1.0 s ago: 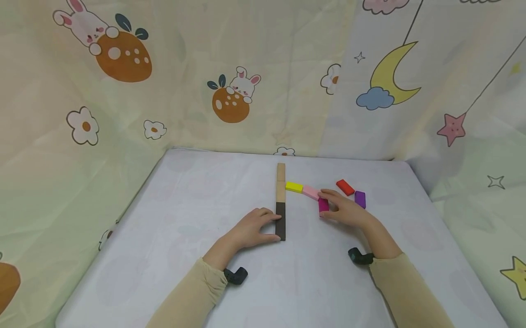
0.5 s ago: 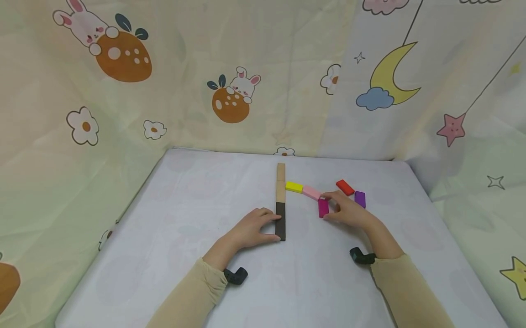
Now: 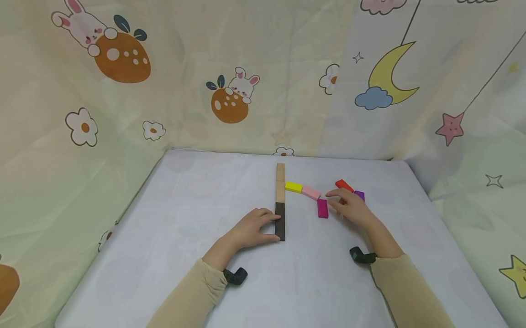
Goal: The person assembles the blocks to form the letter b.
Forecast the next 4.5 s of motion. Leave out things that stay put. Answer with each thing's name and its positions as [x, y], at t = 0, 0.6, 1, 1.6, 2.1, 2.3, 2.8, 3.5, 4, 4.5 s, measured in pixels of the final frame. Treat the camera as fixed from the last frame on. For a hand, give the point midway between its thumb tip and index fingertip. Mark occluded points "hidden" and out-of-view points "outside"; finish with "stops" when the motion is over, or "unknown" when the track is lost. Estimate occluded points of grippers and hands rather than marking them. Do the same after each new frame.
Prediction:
red block: [344, 186] [344, 188] [342, 189] [342, 191] [342, 193] [343, 193] [339, 197] [325, 219] [320, 224] [318, 226]
right hand: [331, 201] [357, 192] [351, 193] [346, 194] [348, 194] [348, 195] [344, 200] [329, 222] [324, 228] [324, 233]

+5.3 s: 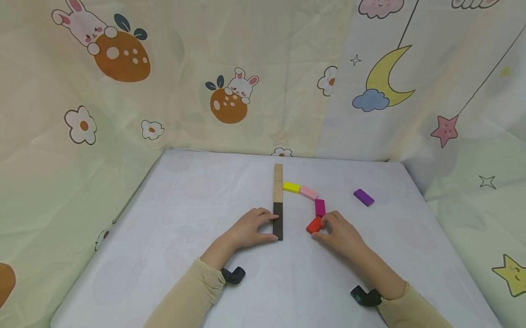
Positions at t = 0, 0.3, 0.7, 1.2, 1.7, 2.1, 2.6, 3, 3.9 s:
purple block: [364, 197] [364, 197] [361, 196] [364, 196] [362, 200] [341, 203] [305, 223] [298, 229] [295, 231]
right hand: [320, 234] [322, 231] [360, 203] [375, 201] [371, 203] [350, 207] [311, 227] [303, 231] [301, 233]

